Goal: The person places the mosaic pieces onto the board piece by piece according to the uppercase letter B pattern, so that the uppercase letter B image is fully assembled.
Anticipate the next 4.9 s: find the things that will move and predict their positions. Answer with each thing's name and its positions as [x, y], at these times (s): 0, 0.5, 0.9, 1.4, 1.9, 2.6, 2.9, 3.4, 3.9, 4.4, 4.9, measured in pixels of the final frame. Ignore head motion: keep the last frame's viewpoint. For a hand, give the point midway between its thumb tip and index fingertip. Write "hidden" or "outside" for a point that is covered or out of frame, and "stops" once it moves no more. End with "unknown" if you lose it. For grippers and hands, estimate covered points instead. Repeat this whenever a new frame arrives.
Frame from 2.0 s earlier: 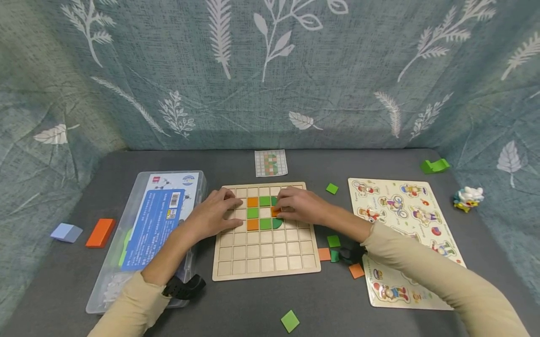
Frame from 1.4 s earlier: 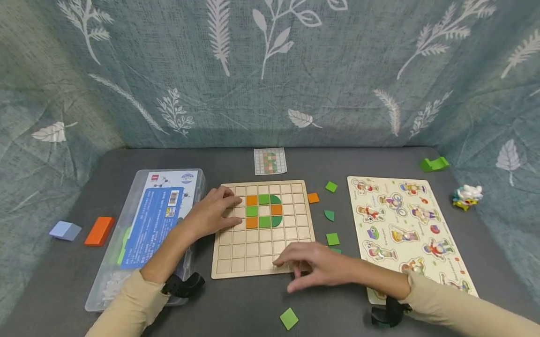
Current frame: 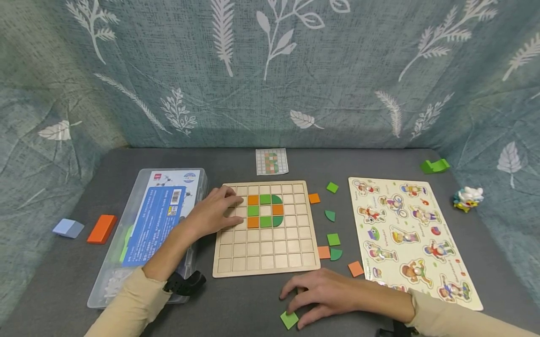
light green square tile: [289, 319] [288, 319] [276, 281] [262, 233] [253, 235] stops
right hand: [282, 316] [283, 318] [271, 281] [255, 235] [245, 237] [243, 237] [243, 239] [248, 242] [309, 219] [320, 204] [305, 196]

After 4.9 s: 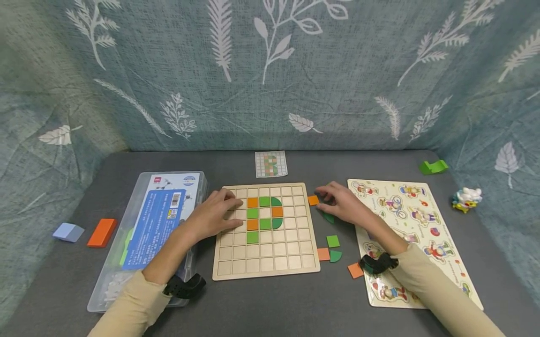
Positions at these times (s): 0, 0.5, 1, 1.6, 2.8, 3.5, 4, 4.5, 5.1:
bright orange square tile: [313, 200] [312, 200] [295, 216] [266, 238] stops
right hand: [305, 198] [302, 200] [283, 217] [256, 238] [255, 238] [256, 241] [307, 221] [317, 214] [316, 217]

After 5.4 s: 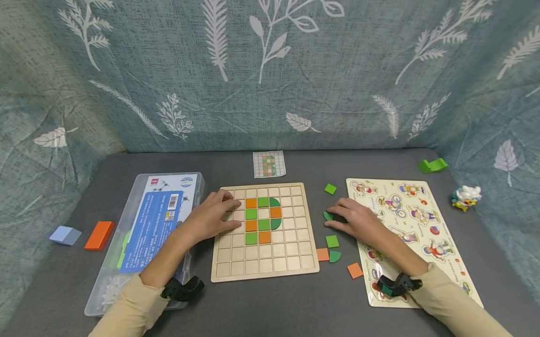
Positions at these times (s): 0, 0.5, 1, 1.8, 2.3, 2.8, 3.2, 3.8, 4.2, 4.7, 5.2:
dark green quarter-circle tile: [327, 216] [327, 216] [285, 230] [277, 236] stops
right hand: [314, 218] [312, 217] [274, 229] [263, 234] [260, 233] [261, 230] [261, 236] [263, 239] [276, 235] [314, 209] [316, 192]

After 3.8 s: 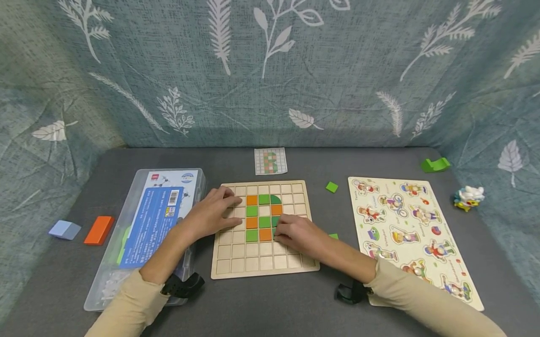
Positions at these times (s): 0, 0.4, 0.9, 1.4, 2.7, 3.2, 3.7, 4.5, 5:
light green square tile: [332, 187] [332, 187] [332, 187] [332, 188] [288, 241] [276, 248] stops
right hand: [264, 236] [277, 232] [316, 207] [317, 190] [279, 240] [267, 249] [268, 250] [327, 251] [339, 261]

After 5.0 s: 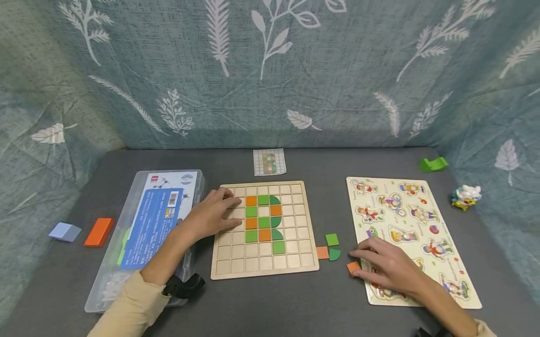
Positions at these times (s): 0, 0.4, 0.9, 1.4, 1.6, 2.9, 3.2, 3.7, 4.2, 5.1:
pale orange square tile: [354, 269] [355, 269] [355, 269] [353, 268] [352, 271] [251, 252] stops
right hand: [338, 261] [338, 266] [336, 267] [335, 268] [334, 268] [242, 252] [241, 252] [240, 251] [238, 251] [318, 231]

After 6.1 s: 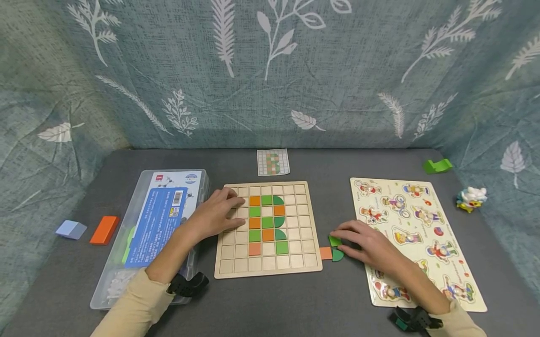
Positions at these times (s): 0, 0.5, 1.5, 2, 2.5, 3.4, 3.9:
light green square tile: [335, 241] [335, 241] [259, 264] stops
right hand: [322, 240] [323, 243] [251, 265] [244, 265] [247, 265] [316, 257] [313, 257]

